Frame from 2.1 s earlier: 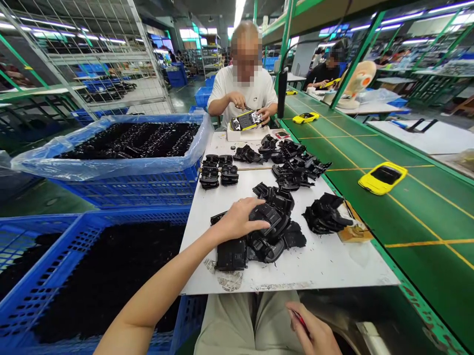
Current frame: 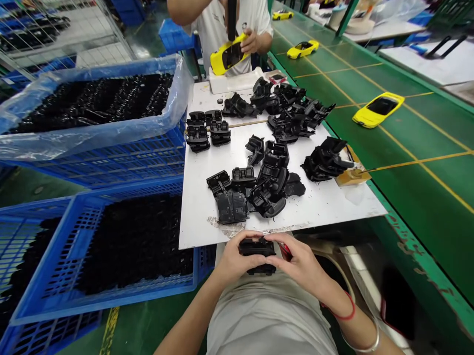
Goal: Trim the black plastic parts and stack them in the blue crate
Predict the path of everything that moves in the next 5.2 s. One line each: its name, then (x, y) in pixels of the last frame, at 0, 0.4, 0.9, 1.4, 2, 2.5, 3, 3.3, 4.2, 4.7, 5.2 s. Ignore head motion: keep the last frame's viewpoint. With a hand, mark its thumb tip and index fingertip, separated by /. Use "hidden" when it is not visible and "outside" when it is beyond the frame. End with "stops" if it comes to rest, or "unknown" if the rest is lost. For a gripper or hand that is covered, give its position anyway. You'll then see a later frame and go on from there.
red-handled cutters: (286, 250) (287, 246) (276, 244) (271, 244) (271, 246) (271, 246) (271, 246) (271, 246) (270, 249) (272, 248) (275, 252)
black plastic toy car interior: (258, 253) (253, 246) (252, 244) (251, 243) (251, 245) stops
right hand: (267, 255)/(264, 240) (277, 251)/(272, 241) (273, 247)/(276, 252) (265, 248)/(276, 252) (264, 250)/(275, 250) (265, 250)/(275, 250) (265, 250)/(277, 251) (264, 250)/(277, 252) (266, 250)/(276, 252) (269, 250)/(276, 256) (276, 253)/(283, 261)

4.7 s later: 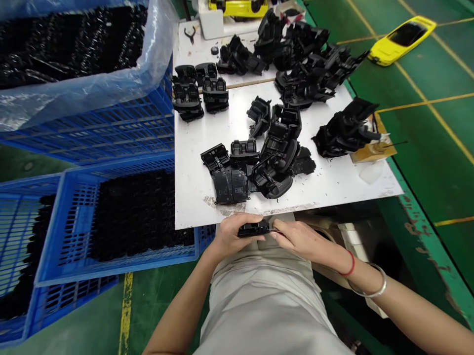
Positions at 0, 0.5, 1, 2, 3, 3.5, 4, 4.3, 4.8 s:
red-handled cutters: (273, 230) (277, 234) (275, 233) (283, 236) (276, 229) (271, 229) (264, 227) stops
black plastic toy car interior: (253, 229) (253, 230) (253, 231) (253, 233) (257, 240) (242, 231) (240, 228) stops
left hand: (265, 240)/(262, 221) (265, 242)/(263, 223) (265, 242)/(263, 224) (263, 239)/(259, 223) (268, 263)/(265, 217) (254, 243)/(250, 226) (249, 239)/(246, 222) stops
right hand: (271, 232)/(278, 237) (279, 235)/(285, 242) (277, 235)/(282, 240) (274, 237)/(273, 240) (265, 235)/(263, 223) (271, 231)/(267, 232) (269, 228)/(266, 229) stops

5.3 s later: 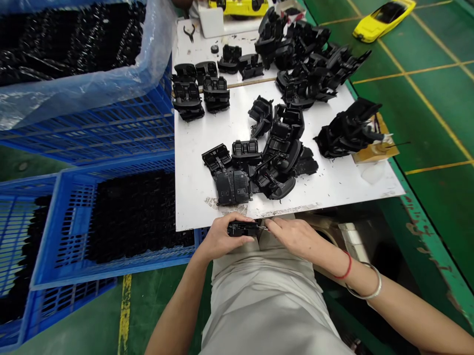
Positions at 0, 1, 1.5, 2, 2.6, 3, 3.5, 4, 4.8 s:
right hand: (277, 227)/(271, 229) (275, 227)/(268, 231) (272, 228)/(267, 231) (275, 227)/(270, 233) (274, 227)/(270, 232) (273, 227)/(268, 232) (266, 233)/(269, 236) (265, 235)/(272, 240) (260, 235)/(272, 240)

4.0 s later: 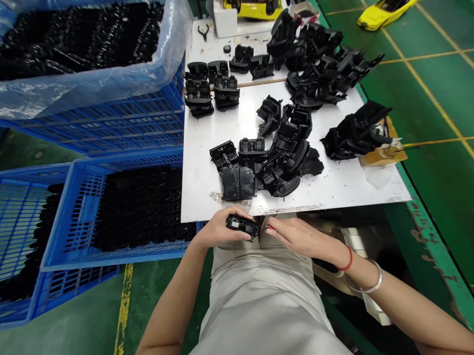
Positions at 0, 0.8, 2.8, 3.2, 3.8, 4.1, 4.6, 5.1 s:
red-handled cutters: (270, 228) (265, 227) (297, 229) (299, 231) (300, 234) (297, 233) (299, 234) (295, 232)
black plastic toy car interior: (242, 225) (242, 225) (197, 82) stops
left hand: (253, 238)/(251, 220) (252, 238)/(250, 221) (260, 154)/(266, 143) unknown
right hand: (267, 231)/(273, 236) (263, 231)/(274, 236) (289, 229)/(285, 231) unknown

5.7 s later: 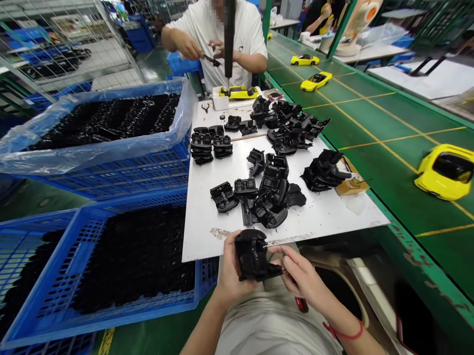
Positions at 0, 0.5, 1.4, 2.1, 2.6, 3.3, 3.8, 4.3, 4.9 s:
red-handled cutters: (293, 284) (294, 271) (287, 256) (276, 256) stops
black plastic toy car interior: (254, 255) (263, 264) (253, 259) stops
left hand: (263, 281)/(241, 232) (261, 303)/(251, 235) (267, 264)/(261, 248) (267, 266)/(261, 250) stops
right hand: (282, 254)/(269, 253) (274, 257)/(273, 259) (282, 257)/(278, 259) (270, 262)/(280, 265) stops

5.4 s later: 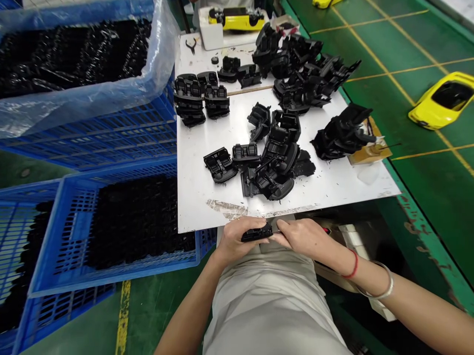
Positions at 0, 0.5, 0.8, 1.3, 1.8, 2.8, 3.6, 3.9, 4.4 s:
red-handled cutters: (276, 230) (275, 229) (276, 230) (280, 234) (277, 234) hidden (275, 228) (266, 229) (262, 228)
black plastic toy car interior: (256, 234) (256, 233) (256, 234) (257, 234) (257, 233) (267, 247) (244, 232) stops
left hand: (269, 241)/(267, 228) (269, 242)/(267, 227) (269, 243)/(267, 228) (269, 244)/(266, 228) (269, 244)/(267, 228) (275, 267)/(265, 230) (258, 245)/(250, 222) (255, 243)/(249, 225) (254, 240)/(249, 223)
right hand: (269, 233)/(283, 232) (270, 232)/(280, 231) (275, 234)/(285, 240) (280, 235)/(287, 239) (287, 231)/(287, 241) unknown

